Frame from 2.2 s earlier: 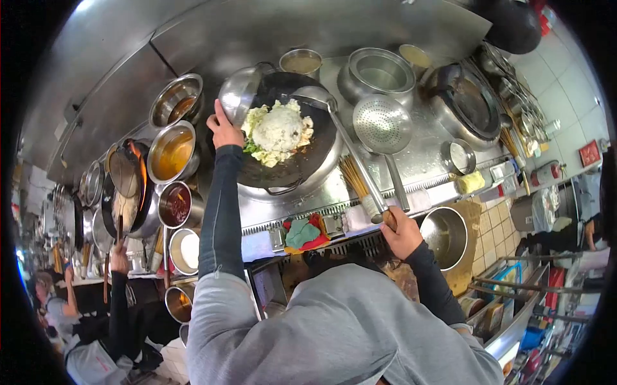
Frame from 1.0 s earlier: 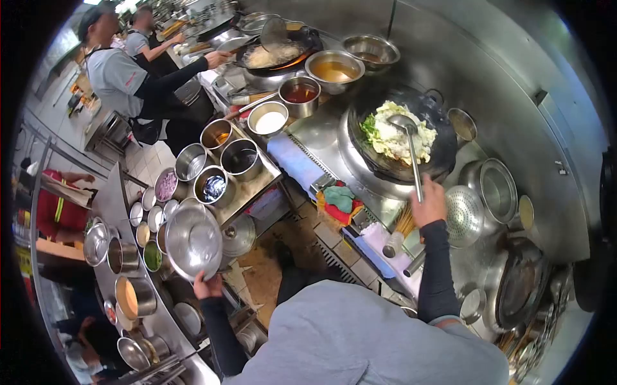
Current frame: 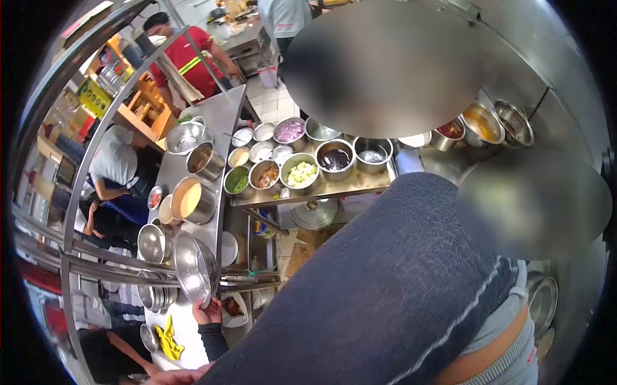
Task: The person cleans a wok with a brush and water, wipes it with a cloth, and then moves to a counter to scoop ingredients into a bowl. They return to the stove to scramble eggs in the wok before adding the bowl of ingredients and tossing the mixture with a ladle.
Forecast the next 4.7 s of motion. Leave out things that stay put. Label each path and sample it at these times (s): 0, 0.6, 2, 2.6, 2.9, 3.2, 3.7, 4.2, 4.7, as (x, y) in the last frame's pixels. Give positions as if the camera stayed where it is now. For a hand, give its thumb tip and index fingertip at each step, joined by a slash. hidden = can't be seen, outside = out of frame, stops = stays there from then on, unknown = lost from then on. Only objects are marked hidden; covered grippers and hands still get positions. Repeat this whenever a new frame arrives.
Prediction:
steel mixing bowl: (194, 269) (198, 317) hidden hidden hidden hidden hidden hidden hidden
long steel ladle with wooden handle: hidden hidden (542, 220) (543, 213) (526, 205) (500, 216) (509, 216) (508, 207) (505, 216)
black wok with loop handles: (507, 216) (507, 216) (512, 212) (509, 202) (511, 204) (512, 202) (510, 203) (503, 207) (498, 205)
left hand: (201, 298)/(206, 293) (210, 339)/(212, 335) (482, 231)/(479, 227) (483, 229)/(480, 226) (480, 228)/(478, 227) (479, 227)/(478, 226) (481, 229)/(478, 229) (459, 244)/(455, 241) (478, 235)/(471, 231)
right hand: (234, 296)/(227, 284) (326, 285)/(306, 277) (512, 276)/(513, 266) (504, 276)/(511, 269) (497, 239)/(507, 238) (473, 257)/(477, 257) (462, 281)/(483, 271) (481, 272)/(494, 258) (483, 313)/(496, 293)

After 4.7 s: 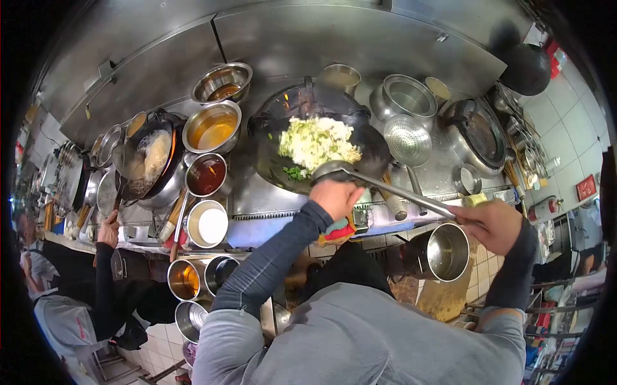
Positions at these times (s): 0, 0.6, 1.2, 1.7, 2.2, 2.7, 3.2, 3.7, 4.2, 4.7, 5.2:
long steel ladle with wooden handle: (390, 188) (370, 183) (363, 123) (339, 143) (353, 142) (339, 132) (340, 128) (363, 120) (351, 147) (358, 156) (354, 142)
black wok with loop handles: (322, 149) (314, 128) (317, 128) (320, 123) (317, 121) (313, 121) (313, 121) (317, 119) (315, 125) (314, 124) (319, 137)
left hand: (360, 192)/(350, 196) (343, 174)/(337, 175) (335, 173)/(329, 173) (335, 174)/(330, 174) (332, 172)/(330, 166) (304, 294)/(311, 301) (322, 211)/(316, 208) (332, 172)/(328, 173) (333, 173)/(328, 174) (342, 175)/(333, 180) (354, 207)/(346, 209)
right hand: (468, 228)/(453, 208) (421, 233)/(417, 212) (411, 170)/(399, 160) (371, 168)/(364, 166) (388, 172)/(381, 167) (367, 170)/(367, 160) (366, 169)/(366, 161) (386, 167)/(387, 150) (388, 187)/(382, 167) (411, 218)/(406, 192) (404, 191)/(395, 172)

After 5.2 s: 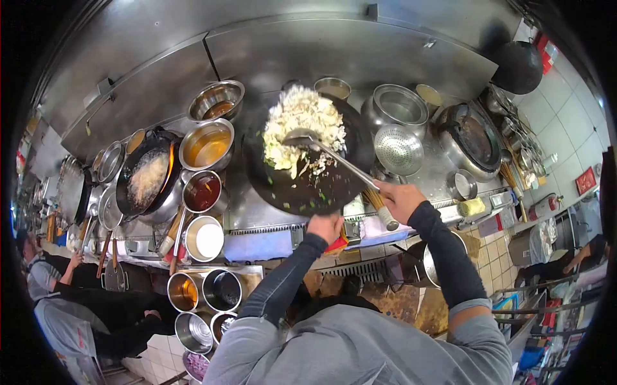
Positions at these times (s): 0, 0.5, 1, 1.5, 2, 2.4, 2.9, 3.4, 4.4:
long steel ladle with wooden handle: (337, 157) (378, 206) (357, 190) (317, 166) (312, 168) (390, 205) (337, 161) (361, 186) (337, 142)
black wok with loop handles: (308, 152) (304, 169) (300, 145) (303, 137) (305, 137) (305, 156) (308, 164) (304, 153) (305, 141)
left hand: (343, 219)/(336, 222) (347, 204)/(335, 208) (333, 193)/(324, 197) (318, 188)/(314, 190) (323, 188)/(317, 190) (341, 207)/(332, 210) (344, 235)/(337, 235) (340, 189)/(329, 194) (320, 188)/(315, 188)
right hand: (389, 202)/(379, 184) (459, 242)/(442, 223) (411, 247)/(406, 227) (352, 210)/(350, 194) (346, 213)/(344, 195) (474, 258)/(461, 230) (385, 207)/(375, 188) (426, 218)/(408, 202) (372, 193)/(363, 183)

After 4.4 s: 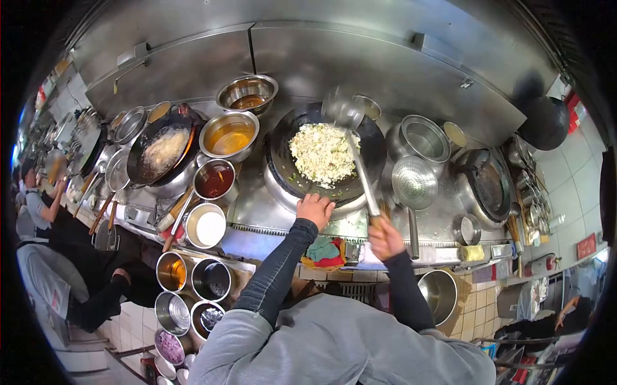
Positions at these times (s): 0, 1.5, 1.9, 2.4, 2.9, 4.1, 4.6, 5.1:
long steel ladle with wooden handle: (359, 164) (360, 157) (371, 148) (364, 181) (361, 192) (360, 196) (368, 194) (341, 160)
left hand: (332, 204)/(327, 203) (330, 205)/(333, 200) (330, 204)/(330, 200) (330, 204)/(328, 200) (339, 204)/(334, 204) (354, 220)/(347, 223) (342, 205)/(335, 207) (339, 204)/(332, 206)
right hand: (382, 221)/(375, 209) (370, 194)/(372, 183) (378, 193)/(379, 186) (395, 219)/(393, 202) (399, 258)/(398, 235) (402, 237)/(395, 220) (406, 237)/(401, 220) (361, 193)/(362, 180)

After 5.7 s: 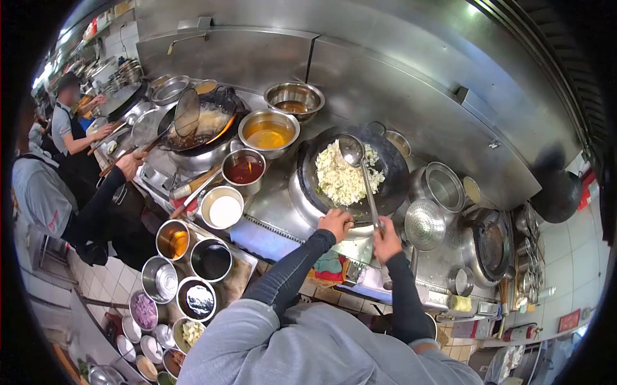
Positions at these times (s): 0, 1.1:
long steel ladle with wooden handle: (366, 185) (370, 201)
right hand: (376, 231)/(380, 219) (381, 242)/(383, 236)

